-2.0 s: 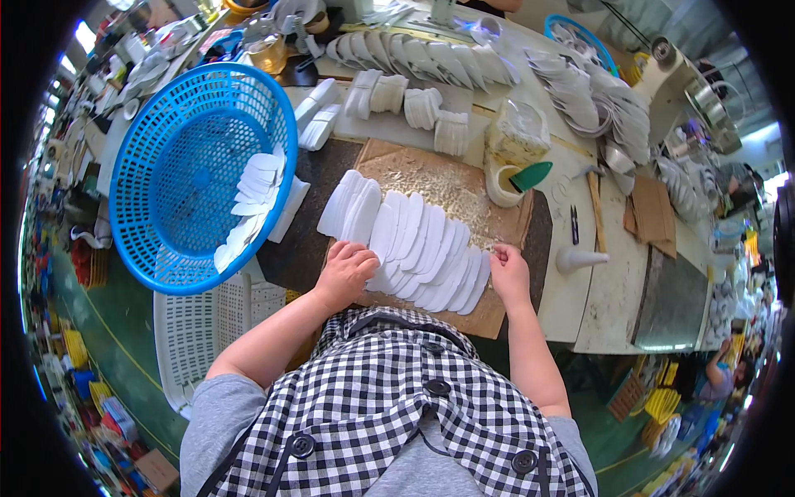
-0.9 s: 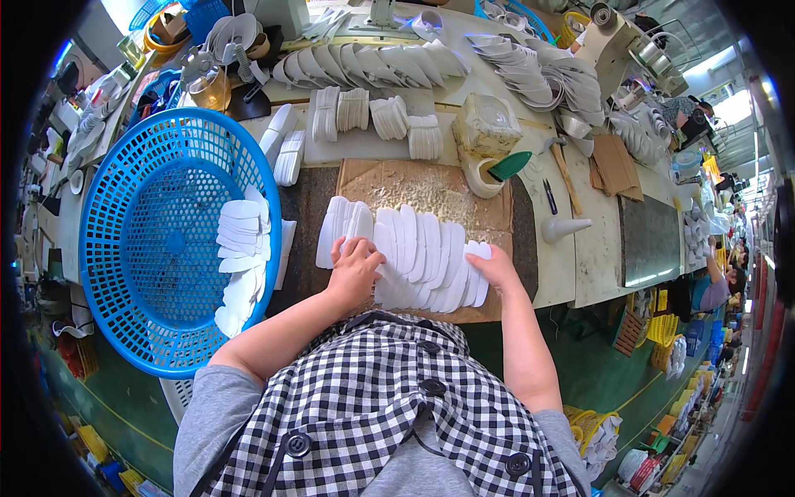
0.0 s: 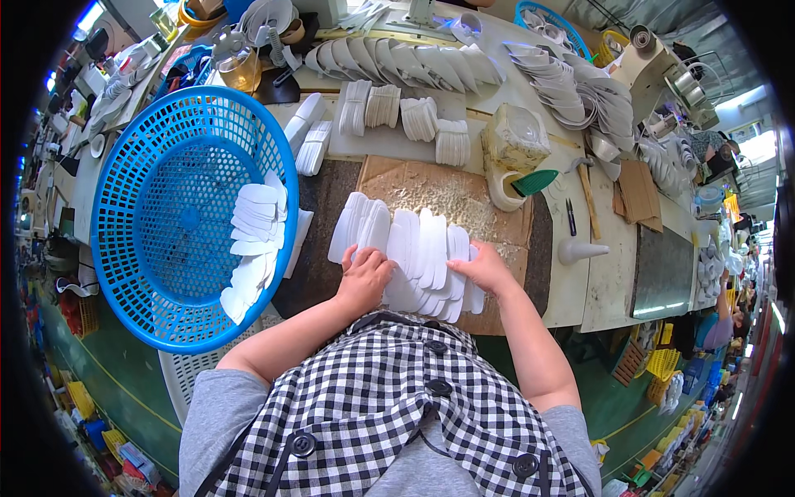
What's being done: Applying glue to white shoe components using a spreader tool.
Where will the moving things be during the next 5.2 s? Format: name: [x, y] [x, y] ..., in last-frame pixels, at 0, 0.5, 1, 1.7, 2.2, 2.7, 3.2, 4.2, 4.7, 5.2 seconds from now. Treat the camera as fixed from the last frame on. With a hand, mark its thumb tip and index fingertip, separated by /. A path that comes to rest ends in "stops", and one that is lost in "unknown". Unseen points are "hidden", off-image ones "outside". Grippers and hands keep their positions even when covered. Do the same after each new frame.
bunch of overlapping white strips: [431, 262] [426, 260] [420, 268] [429, 301] [426, 265] [431, 273] [432, 278] [441, 278] [418, 299] [229, 167]
left hand: [387, 276]/[393, 268] [389, 278]/[396, 268] [390, 269]/[383, 244] [393, 308]/[397, 292] [377, 244]/[390, 229] [398, 249]/[411, 235] [398, 280]/[404, 267] [410, 287]/[416, 262] [381, 313]/[388, 268] [261, 234]/[229, 195]
right hand: [449, 264]/[450, 249] [431, 255]/[437, 245] [435, 271]/[434, 257] [447, 319]/[449, 306] [449, 273]/[452, 258] [451, 280]/[453, 265] [450, 286]/[451, 269] [454, 287]/[458, 263] [454, 302]/[443, 287] [275, 137]/[245, 111]

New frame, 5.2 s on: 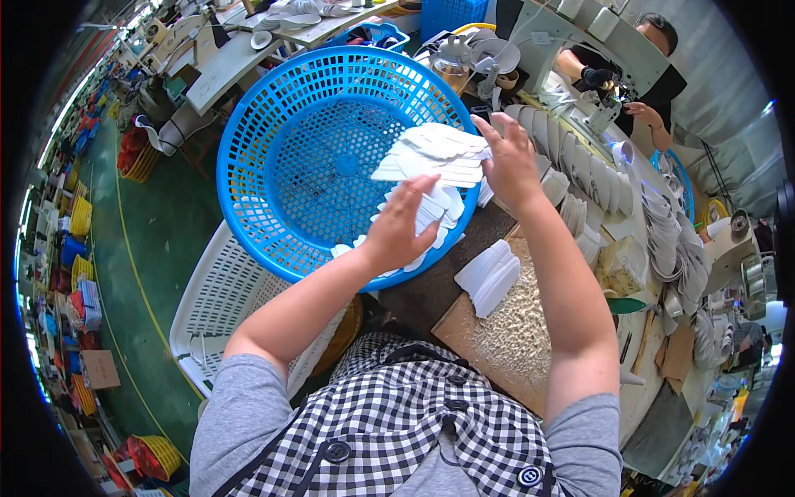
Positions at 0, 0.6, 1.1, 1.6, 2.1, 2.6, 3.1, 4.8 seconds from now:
bunch of overlapping white strips: [435, 155] [428, 183] stops
green glue spreader: [626, 306] [626, 306] [626, 306] [626, 306] [620, 310] [563, 315] [534, 314] [557, 384]
white shoe strip: hidden hidden hidden hidden [496, 285] [499, 305] [501, 313] [558, 357]
left hand: [434, 225]/[436, 178] [434, 206]/[438, 180] [477, 312]/[494, 303] [475, 317]/[490, 307] [476, 320]/[486, 311] [487, 341]/[489, 332] [490, 315]/[497, 313] [497, 341]/[506, 334]
right hand: [483, 160]/[479, 125] [521, 334]/[531, 322] [539, 358]/[545, 349] [621, 313]/[633, 307] [611, 302]/[615, 294] [558, 305]/[560, 298] [524, 310]/[529, 303] [550, 373]/[554, 368]

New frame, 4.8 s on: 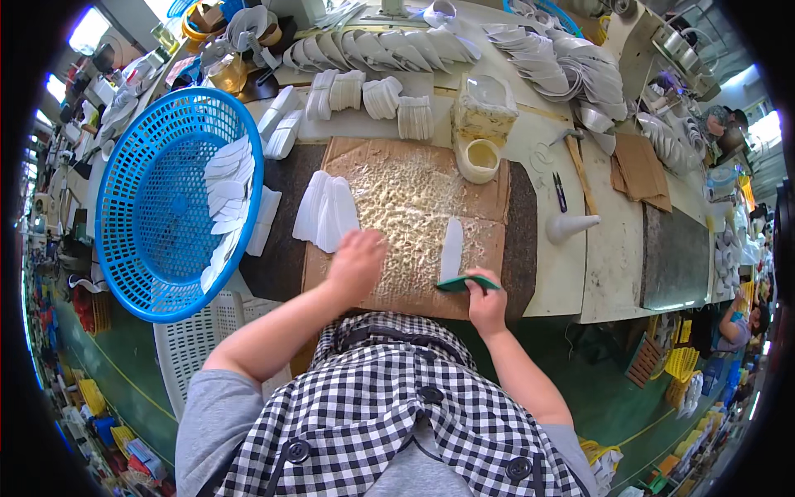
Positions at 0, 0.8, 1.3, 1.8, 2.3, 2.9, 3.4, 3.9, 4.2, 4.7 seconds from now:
green glue spreader: [467, 283] [385, 284] [471, 178] [504, 152] [465, 222] [462, 224] [397, 226] [404, 279] [463, 275] [457, 236]
white shoe strip: hidden [325, 227] [354, 241] [357, 228] [430, 250] [429, 257] stops
white shoe strip: hidden hidden hidden hidden hidden [346, 213] [383, 251] [379, 261] [392, 256] [436, 250]
left hand: [387, 269]/[394, 257] [363, 273]/[360, 261] [370, 232]/[373, 209] [389, 231]/[388, 224] [435, 296]/[439, 290] [350, 257]/[357, 240] [394, 297]/[402, 284] [379, 230]/[381, 220] [391, 242]/[397, 233] [421, 292]/[431, 282]
right hand: [470, 270]/[470, 264] [395, 286]/[381, 280] [484, 187]/[470, 178] [505, 150]/[507, 144] [471, 211]/[468, 204] [466, 226]/[464, 219] [407, 220]/[404, 210] [411, 278]/[405, 271] [464, 272]/[465, 265] [460, 241]/[457, 234]

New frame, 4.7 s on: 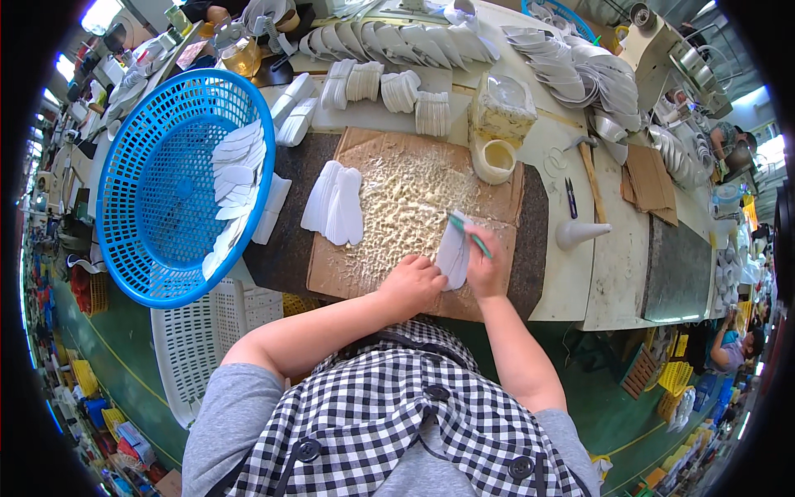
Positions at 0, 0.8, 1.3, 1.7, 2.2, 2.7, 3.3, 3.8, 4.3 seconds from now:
green glue spreader: [470, 235] [523, 161] [356, 166] [377, 227] [488, 241] [453, 255] [514, 161] [414, 203] [390, 236]
white shoe strip: hidden [351, 209] [355, 209] [348, 210] [408, 201] [442, 243] [442, 247] hidden hidden
white shoe strip: hidden hidden hidden hidden hidden hidden [348, 199] [361, 226] [349, 236]
left hand: [428, 290]/[438, 280] [369, 265]/[375, 251] [357, 250]/[367, 236] [333, 200]/[333, 187] [395, 226]/[404, 217] [410, 283]/[421, 272] [342, 254]/[352, 232] [367, 281]/[379, 266] [366, 218]/[369, 209]
right hand: [471, 240]/[468, 233] [523, 155]/[527, 152] [359, 167]/[358, 158] [381, 224]/[375, 216] [485, 241]/[488, 235] [455, 259]/[452, 252] [516, 154]/[521, 149] [419, 193]/[424, 184] [391, 236]/[390, 224]

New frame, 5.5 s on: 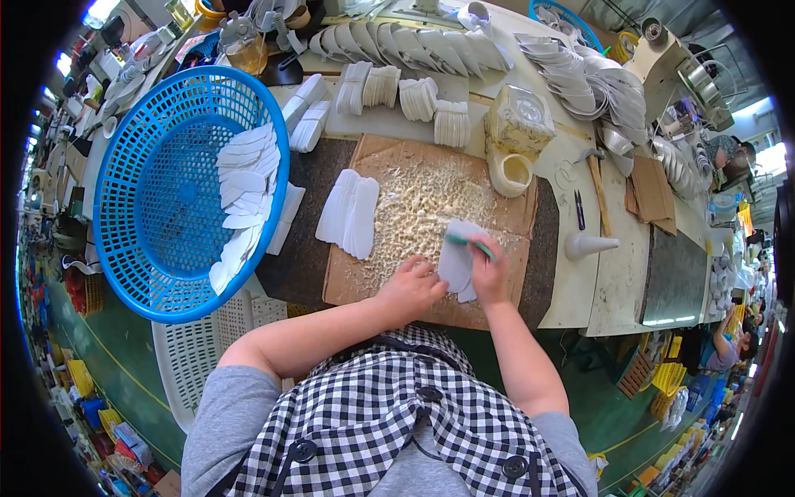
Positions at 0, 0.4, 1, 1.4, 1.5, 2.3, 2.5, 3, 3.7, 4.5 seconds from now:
green glue spreader: [471, 244] [471, 236] [412, 286] [537, 174] [534, 174] [462, 269] [454, 286] [390, 187] [529, 190] [469, 227]
white shoe strip: hidden [367, 214] [384, 243] [383, 251] [386, 253] [442, 254] [442, 254] [442, 254] [442, 254] hidden
white shoe strip: hidden hidden hidden hidden hidden [365, 208] [364, 210] [367, 213] [362, 221] [439, 255]
left hand: [428, 297]/[436, 288] [360, 267]/[370, 251] [375, 263]/[380, 240] [373, 230]/[372, 215] [380, 233]/[376, 225] [375, 268]/[382, 253] [363, 265]/[372, 248] [368, 268]/[376, 252] [356, 202]/[354, 184] [415, 291]/[425, 283]
right hand: [474, 251]/[475, 242] [468, 238]/[472, 228] [422, 280]/[412, 273] [540, 171]/[544, 164] [539, 169]/[543, 164] [466, 266]/[466, 258] [458, 282]/[458, 274] [390, 192]/[389, 180] [524, 189]/[528, 181] [472, 228]/[474, 220]

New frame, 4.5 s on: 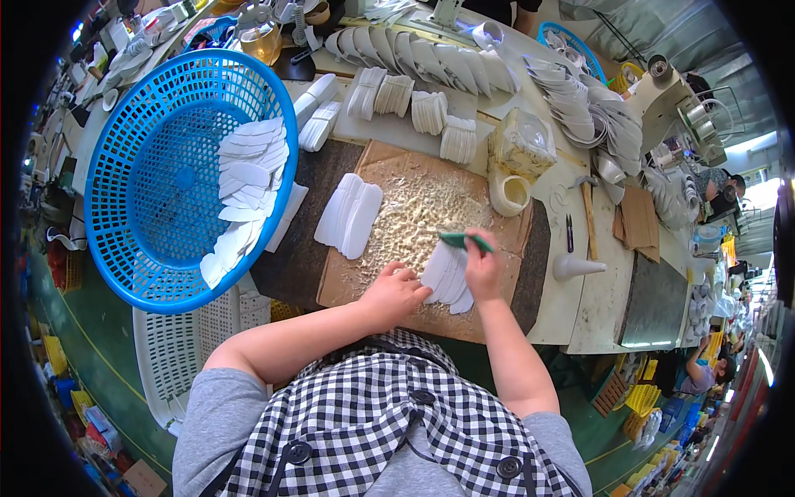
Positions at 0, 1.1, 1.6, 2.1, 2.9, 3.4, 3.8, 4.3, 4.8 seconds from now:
green glue spreader: [465, 241] [428, 291] [535, 198] [468, 227] [425, 233] [486, 233] [536, 198] [457, 222] [433, 272]
white shoe strip: hidden [385, 257] [405, 252] [438, 260] [426, 268] [426, 268] [426, 268] hidden hidden
white shoe strip: hidden hidden hidden hidden [393, 250] [388, 263] [405, 254] [425, 257] [419, 255]
left hand: [407, 300]/[418, 292] [382, 248]/[387, 233] [403, 242]/[404, 233] [409, 299]/[414, 293] [395, 299]/[399, 286] [385, 240]/[392, 219] [401, 245]/[399, 237] [401, 300]/[405, 292] [351, 263]/[361, 250]
right hand: [467, 242]/[470, 235] [431, 288]/[426, 279] [537, 195]/[540, 191] [469, 226]/[471, 218] [425, 237]/[427, 229] [489, 234]/[491, 226] [537, 194]/[541, 190] [457, 222]/[460, 214] [440, 266]/[441, 258]

